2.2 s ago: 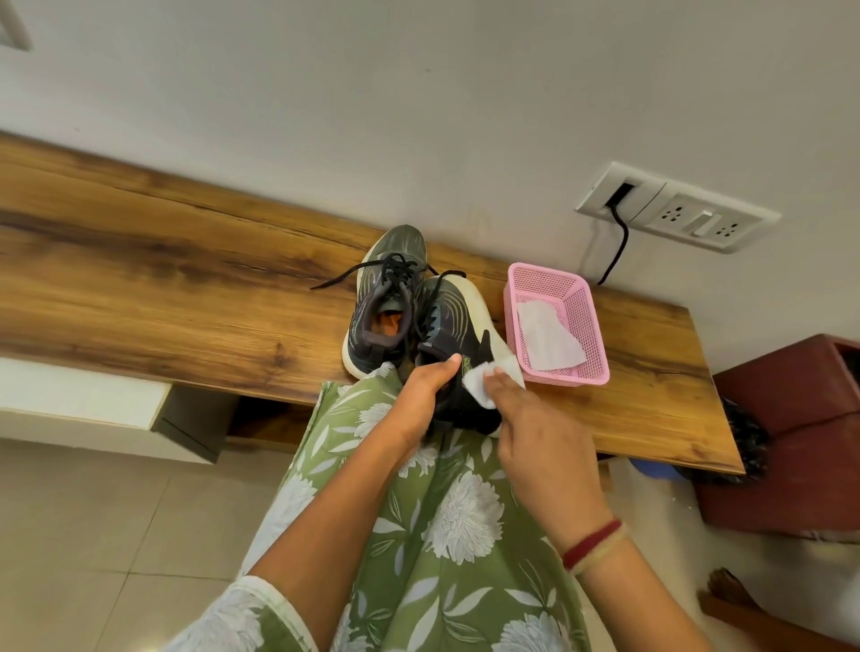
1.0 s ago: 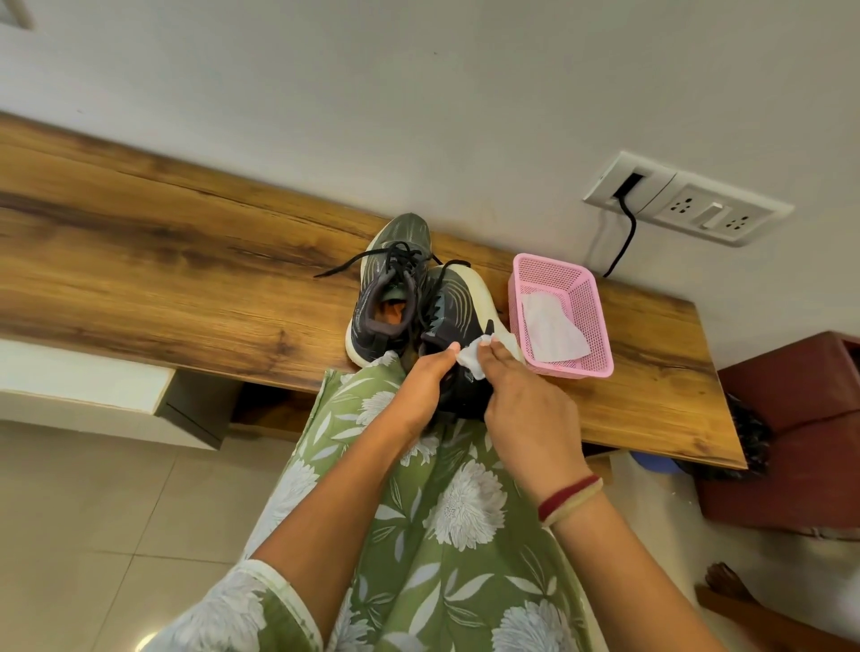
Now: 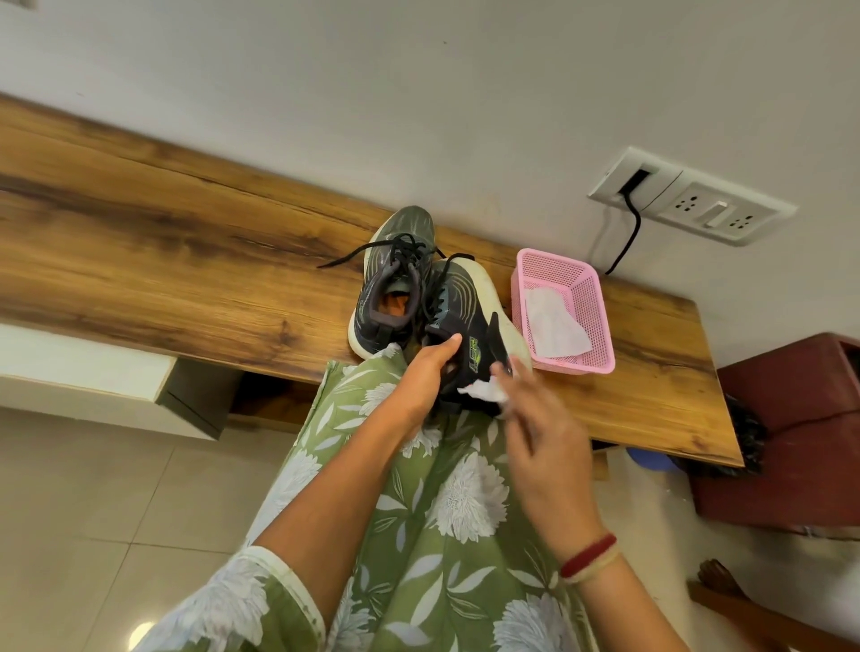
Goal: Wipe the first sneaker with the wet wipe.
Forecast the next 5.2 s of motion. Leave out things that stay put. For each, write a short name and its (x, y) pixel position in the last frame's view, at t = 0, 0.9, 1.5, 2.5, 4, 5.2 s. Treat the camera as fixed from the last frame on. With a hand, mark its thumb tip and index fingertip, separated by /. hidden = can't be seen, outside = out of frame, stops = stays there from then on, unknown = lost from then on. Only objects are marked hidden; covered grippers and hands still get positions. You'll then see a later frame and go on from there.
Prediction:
white wet wipe: (485, 390) (495, 315) (483, 324) (485, 345) (473, 386) (462, 364)
right hand: (500, 406)/(492, 358) (492, 330)/(484, 314) (487, 343)/(475, 324) (519, 359)/(479, 334) (499, 429)/(472, 392) (501, 408)/(459, 370)

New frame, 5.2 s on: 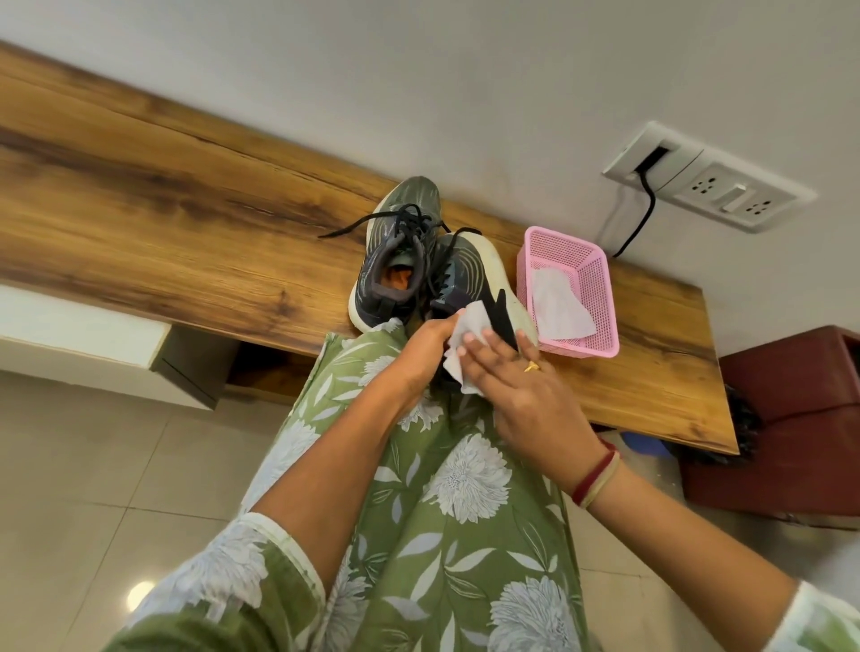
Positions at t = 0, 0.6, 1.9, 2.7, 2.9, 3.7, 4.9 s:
black and grey sneaker with white sole: (478, 296) (481, 308) (475, 310) (466, 324) (467, 323) (468, 308) (473, 311)
white wet wipe: (466, 341) (511, 429) (519, 300) (531, 332) (488, 297) (474, 345) (468, 323)
left hand: (461, 317)/(480, 337) (461, 308)/(489, 325) (480, 324)/(452, 343) (468, 308)/(477, 315) (465, 302)/(480, 313) (453, 284)/(481, 315) (439, 254)/(472, 314)
right hand: (504, 387)/(462, 347) (519, 414)/(481, 405) (539, 317)/(518, 284) (544, 326)/(527, 291) (503, 307)/(480, 273) (477, 369)/(460, 321) (483, 355)/(459, 316)

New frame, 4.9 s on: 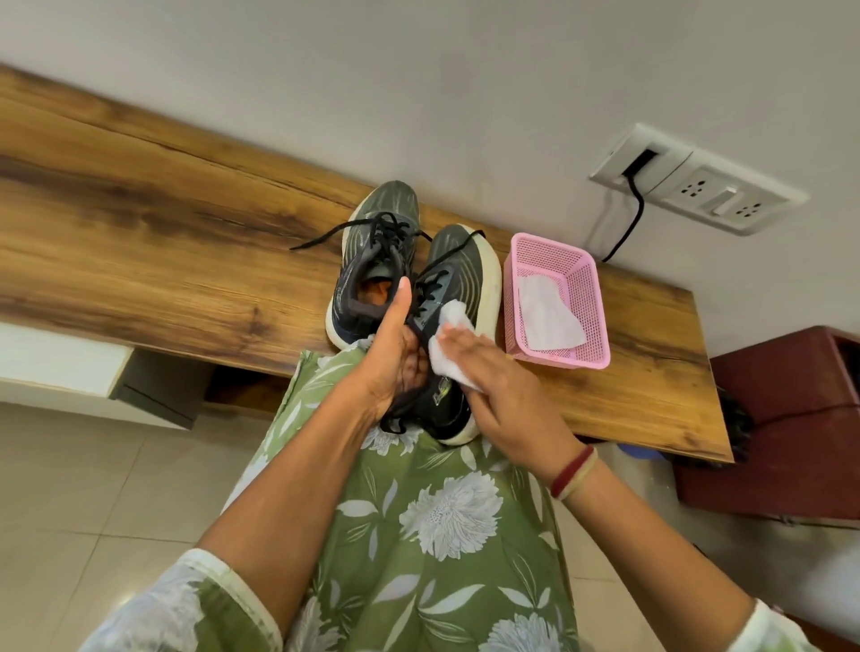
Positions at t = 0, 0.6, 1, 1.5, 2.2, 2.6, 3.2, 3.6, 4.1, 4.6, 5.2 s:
black and grey sneaker with white sole: (456, 329) (455, 331) (456, 342) (456, 334) (457, 335) (458, 332) (458, 333) (453, 350) stops
white wet wipe: (450, 343) (441, 332) (457, 323) (534, 362) (467, 379) (462, 361) (537, 327) (471, 326) (510, 338) (457, 316) (454, 313)
left hand: (417, 271)/(455, 330) (422, 283)/(451, 356) (417, 293)/(456, 388) (407, 280)/(408, 337) (420, 288)/(466, 346) (421, 285)/(462, 314) (460, 344)/(465, 340) (477, 337)/(453, 362) (419, 342)/(431, 270) (415, 347)/(421, 290) (423, 344)/(430, 294)
right hand: (466, 377)/(441, 335) (459, 357)/(428, 327) (468, 340)/(444, 317) (554, 332)/(525, 313) (492, 401)/(468, 357) (479, 379)/(470, 334) (552, 298)/(540, 280) (483, 333)/(468, 316) (518, 315)/(509, 305) (473, 335)/(446, 313) (462, 323)/(443, 312)

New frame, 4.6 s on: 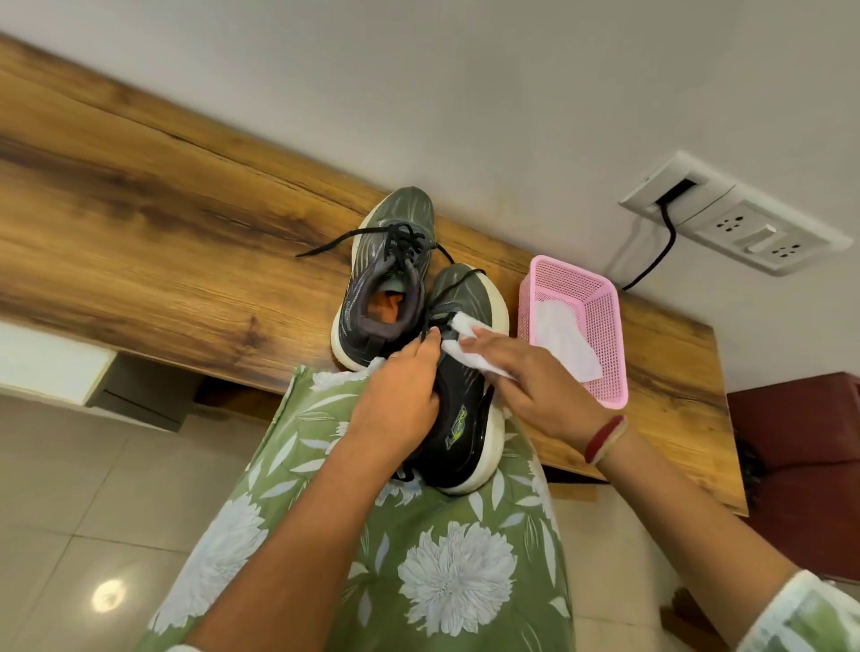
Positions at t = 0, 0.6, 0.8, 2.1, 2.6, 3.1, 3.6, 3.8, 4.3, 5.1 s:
white wet wipe: (470, 345) (467, 343) (474, 346) (470, 343) (551, 308) (478, 346) (476, 342) (488, 327) (474, 340) (493, 337)
left hand: (422, 376)/(433, 314) (431, 373)/(442, 318) (434, 370)/(452, 322) (437, 370)/(459, 330) (435, 366)/(447, 314) (435, 367)/(449, 316) (434, 369)/(448, 318) (438, 369)/(451, 318) (438, 370)/(457, 327) (432, 369)/(449, 326)
right hand: (487, 368)/(459, 341) (476, 356)/(455, 339) (476, 348)/(459, 337) (467, 347)/(453, 345) (554, 293)/(533, 290) (490, 367)/(471, 335) (483, 349)/(472, 360) (492, 333)/(478, 321) (472, 333)/(476, 359) (497, 309)/(472, 330)

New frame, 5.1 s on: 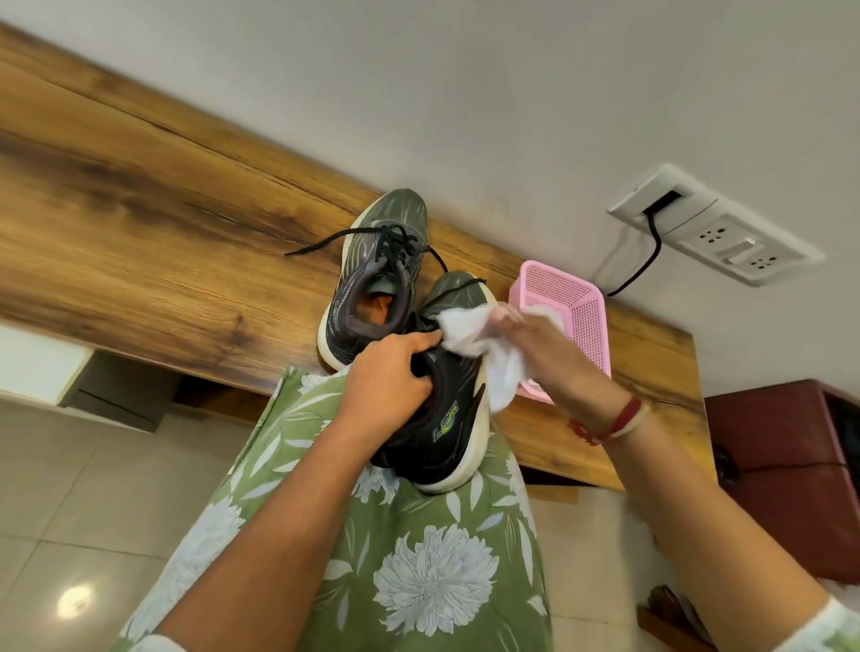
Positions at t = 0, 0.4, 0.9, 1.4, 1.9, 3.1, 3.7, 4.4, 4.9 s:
white wet wipe: (485, 341) (526, 306) (477, 349) (471, 349) (507, 356) (486, 318) (471, 307) (487, 362) (471, 317)
right hand: (490, 314)/(464, 335) (528, 314)/(515, 296) (504, 373)/(473, 349) (488, 377)/(457, 351) (508, 355)/(492, 340) (469, 321)/(471, 304) (479, 312)/(465, 306) (459, 336)/(451, 337) (480, 313)/(474, 293)

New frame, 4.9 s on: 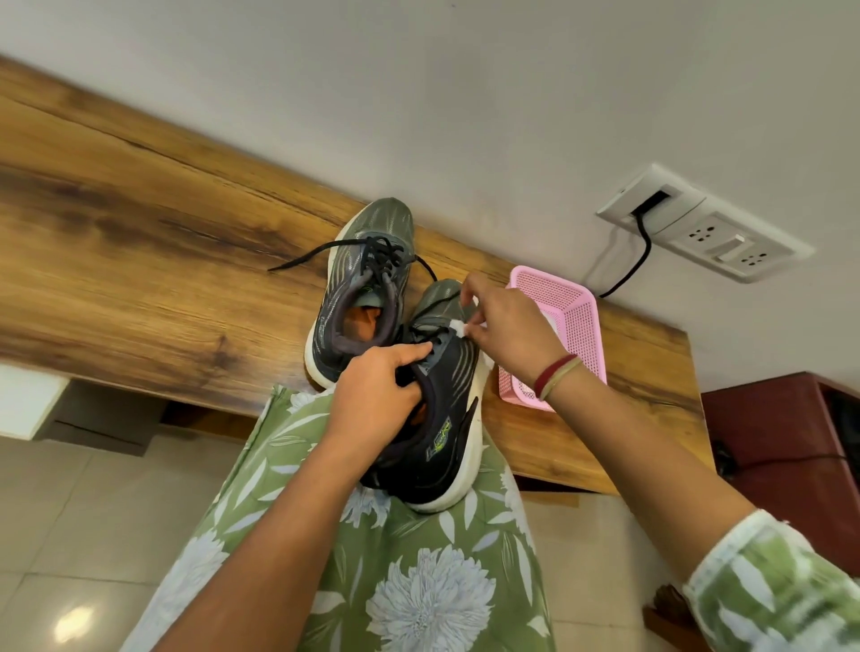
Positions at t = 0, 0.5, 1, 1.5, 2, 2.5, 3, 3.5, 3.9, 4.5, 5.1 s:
black and grey sneaker with white sole: (442, 395) (441, 398) (440, 396) (440, 399) (441, 395) (434, 390) (431, 387) (401, 327) (403, 318) (351, 376) (378, 351)
white wet wipe: (461, 328) (476, 374) (484, 371) (466, 385) (456, 336) (529, 362) (511, 462) (557, 511) (534, 491) (480, 414) (441, 366)
black and grey sneaker with white sole: (361, 289) (361, 289) (361, 289) (361, 289) (361, 289) (361, 289) (361, 289) (405, 220) (422, 235) (372, 263) (372, 263)
left hand: (417, 378)/(429, 337) (413, 379)/(428, 338) (413, 379)/(426, 337) (413, 380)/(428, 340) (417, 377)/(426, 336) (411, 376)/(410, 327) (384, 369)/(417, 332) (358, 287)/(403, 269) (385, 261)/(450, 272) (323, 339)/(371, 344) (420, 334)/(379, 294)
right hand: (470, 323)/(463, 303) (446, 353)/(446, 332) (457, 345)/(462, 329) (437, 360)/(452, 354) (466, 335)/(468, 334) (585, 348)/(537, 325) (559, 495)/(513, 415) (602, 527)/(552, 455) (589, 508)/(544, 435) (490, 400)/(504, 388) (446, 352)/(446, 345)

